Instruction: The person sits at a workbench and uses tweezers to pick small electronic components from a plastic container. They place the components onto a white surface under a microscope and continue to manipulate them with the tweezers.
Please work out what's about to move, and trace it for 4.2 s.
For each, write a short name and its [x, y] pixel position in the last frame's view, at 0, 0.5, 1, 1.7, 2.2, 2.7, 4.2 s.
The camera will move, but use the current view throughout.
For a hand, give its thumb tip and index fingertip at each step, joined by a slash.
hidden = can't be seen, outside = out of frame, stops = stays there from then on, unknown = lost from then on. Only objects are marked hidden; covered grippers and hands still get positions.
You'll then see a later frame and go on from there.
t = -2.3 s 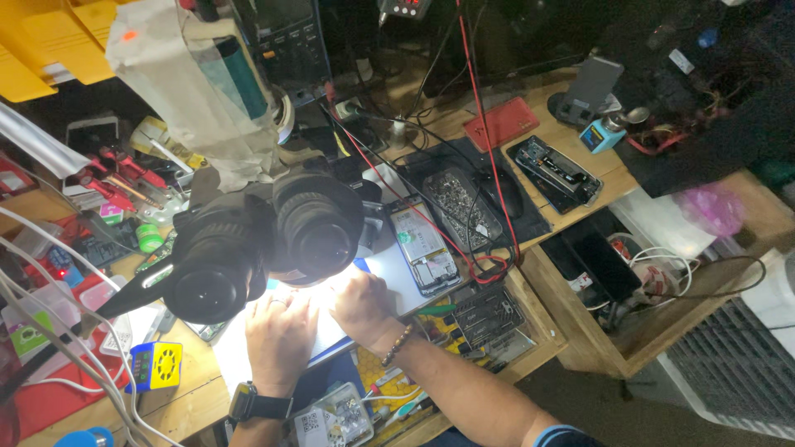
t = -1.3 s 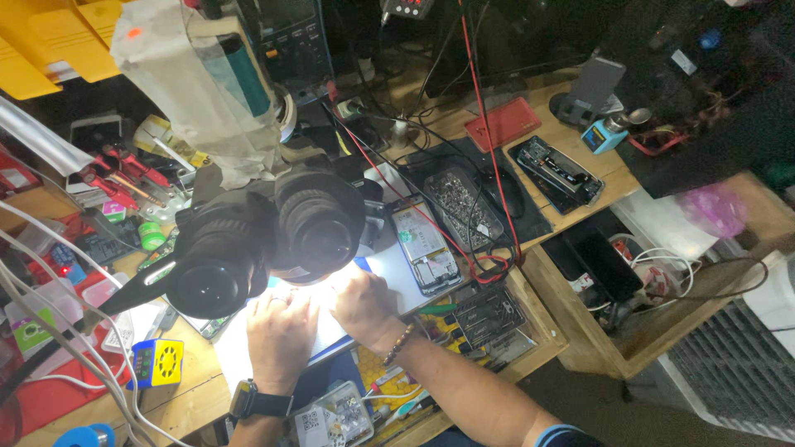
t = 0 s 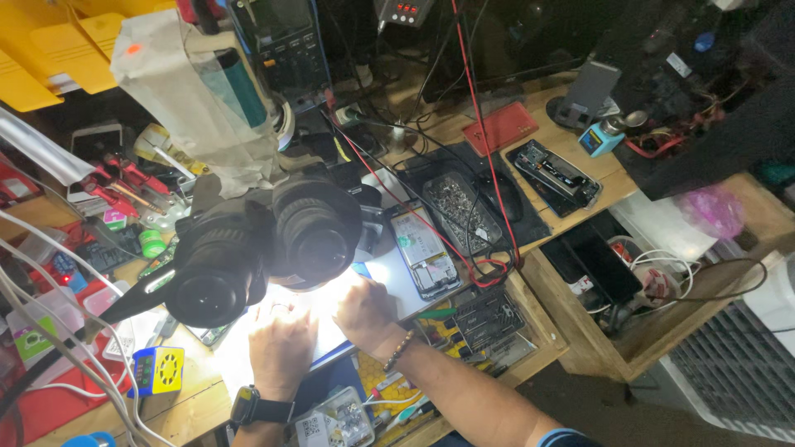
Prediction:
right hand: [335, 302]/[336, 303] [334, 303]/[337, 301] [335, 299]/[338, 299] [334, 305]/[338, 303] [330, 302]/[332, 295] [321, 299]/[325, 291] [316, 303]/[327, 300]

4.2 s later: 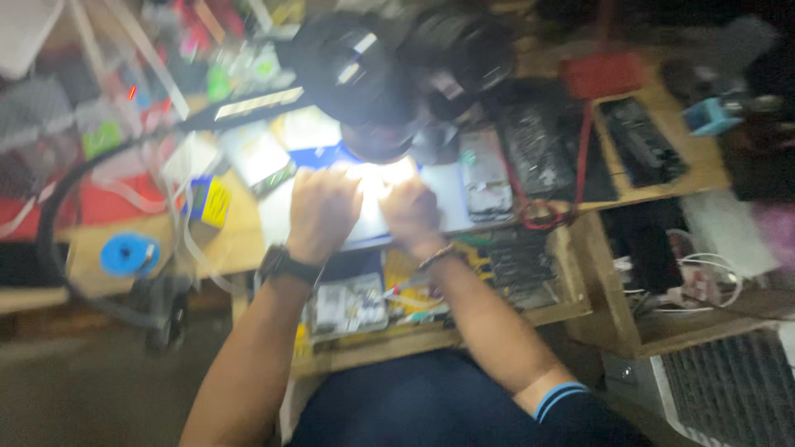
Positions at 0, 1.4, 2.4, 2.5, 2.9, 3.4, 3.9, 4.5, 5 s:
clear plastic parts container: [348, 304] [360, 312] [361, 308] stops
small plastic bag with QR label: [332, 303] [332, 303] [336, 307] [338, 308] [342, 305] [345, 294] [344, 294] [341, 288] [342, 287]
left hand: [360, 191]/[355, 193] [330, 313]/[322, 291] [337, 321]/[322, 298] [338, 323]/[321, 298] [338, 317]/[323, 297] [334, 306]/[323, 301] [333, 304]/[321, 307] [328, 303]/[318, 302] [326, 301]/[318, 300]
right hand: [371, 181]/[381, 183] [369, 285]/[367, 280] [362, 325]/[358, 297] [361, 326]/[354, 294] [367, 341]/[352, 297] [367, 345]/[353, 306] [367, 353]/[359, 319] [359, 352]/[345, 311] [359, 350]/[348, 309]

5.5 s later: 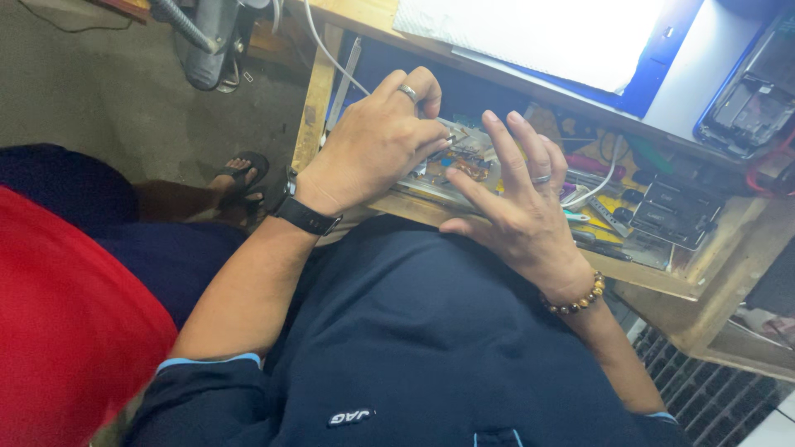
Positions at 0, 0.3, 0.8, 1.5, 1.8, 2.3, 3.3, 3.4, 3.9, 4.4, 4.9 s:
clear plastic parts container: [451, 163] [449, 162] [451, 167] [431, 165] [432, 162] [430, 161] [425, 153] stops
small plastic bag with QR label: [461, 135] [459, 135] [440, 160] [439, 159] [444, 160] [443, 165] [438, 170] stops
left hand: [444, 148]/[432, 142] [444, 151]/[433, 143] [447, 185]/[451, 141] [394, 155]/[397, 135] [395, 155]/[398, 133] [399, 161]/[395, 124] [397, 158]/[388, 88] stops
right hand: [439, 231]/[453, 176] [432, 225]/[452, 173] [457, 205]/[479, 203] [437, 210]/[450, 179] [456, 190]/[441, 168] [460, 192]/[429, 166] [448, 187]/[437, 173] [447, 186]/[435, 172] [446, 187]/[419, 161] [440, 162]/[420, 127] [433, 152]/[416, 114]

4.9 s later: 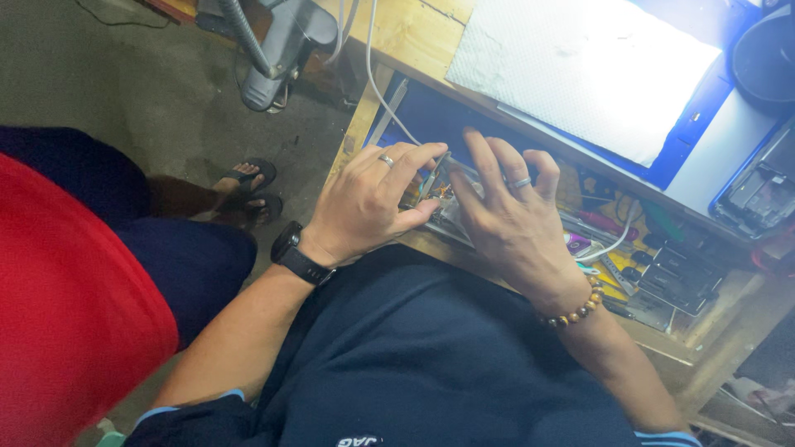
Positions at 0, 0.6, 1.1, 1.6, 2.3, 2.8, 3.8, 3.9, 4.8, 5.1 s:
clear plastic parts container: [465, 202] [465, 203] [464, 203] [463, 202] [465, 204] [477, 216] stops
left hand: [436, 204]/[443, 143] [436, 205]/[445, 146] [435, 205]/[441, 144] [434, 204]/[439, 143] [436, 208]/[442, 146] [449, 211]/[455, 150] [638, 70]/[634, 53] [638, 74]/[639, 54] [636, 54]/[649, 33] [636, 54]/[650, 31]
right hand: [469, 203]/[459, 166] [471, 197]/[477, 189] [466, 199]/[456, 172] [463, 198]/[455, 176] [472, 194]/[477, 189] [610, 140]/[616, 134] [664, 94]/[673, 107] [664, 90]/[672, 106] [669, 93]/[670, 97] [677, 99]/[686, 84]

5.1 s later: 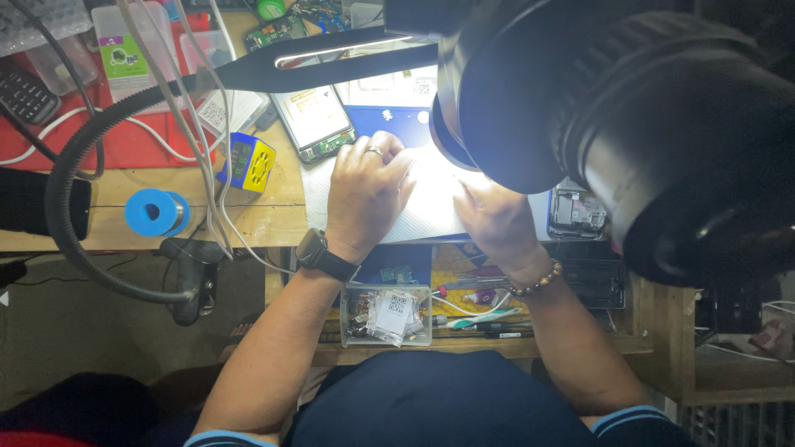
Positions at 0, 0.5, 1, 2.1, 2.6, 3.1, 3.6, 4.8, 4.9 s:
left hand: [414, 178]/[408, 166] [414, 180]/[411, 165] [415, 178]/[411, 163] [415, 186]/[402, 175] [418, 180]/[408, 168] [418, 184]/[409, 166] [422, 177]/[414, 162] [421, 204]/[417, 203] [422, 207]/[416, 207]
right hand: [458, 190]/[457, 180] [455, 189]/[459, 185] [452, 198]/[451, 187] [450, 210]/[453, 195] [444, 205]/[448, 195] [450, 199]/[452, 178] [448, 199]/[448, 183] [510, 257]/[526, 269] [517, 277]/[530, 285]

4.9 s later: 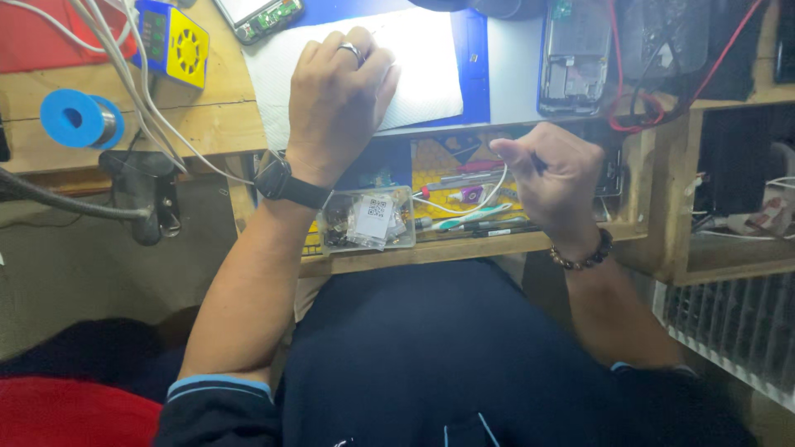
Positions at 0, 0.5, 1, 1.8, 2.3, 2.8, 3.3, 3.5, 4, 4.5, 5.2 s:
metal tweezers: hidden hidden hidden [526, 216] [548, 202] [538, 170] [540, 175] [511, 120] [498, 78] [482, 27] [482, 30]
left hand: [388, 70]/[380, 68] [386, 74]/[377, 82] [388, 75]/[379, 83] [390, 73]/[381, 79] [393, 71]/[383, 74] [396, 76]/[384, 78] [392, 77]/[381, 80] [394, 75]/[387, 79] [411, 68]/[400, 62] [415, 66]/[399, 53] [416, 65]/[396, 65]
right hand: [500, 145]/[515, 154] [524, 202]/[527, 194] [528, 193]/[533, 186] [530, 202]/[539, 197] [550, 200]/[561, 198] [532, 175]/[539, 167] [548, 163]/[535, 154] [510, 139]/[504, 110] [478, 51]/[477, 40] [478, 61]/[480, 43] [478, 61]/[480, 47]

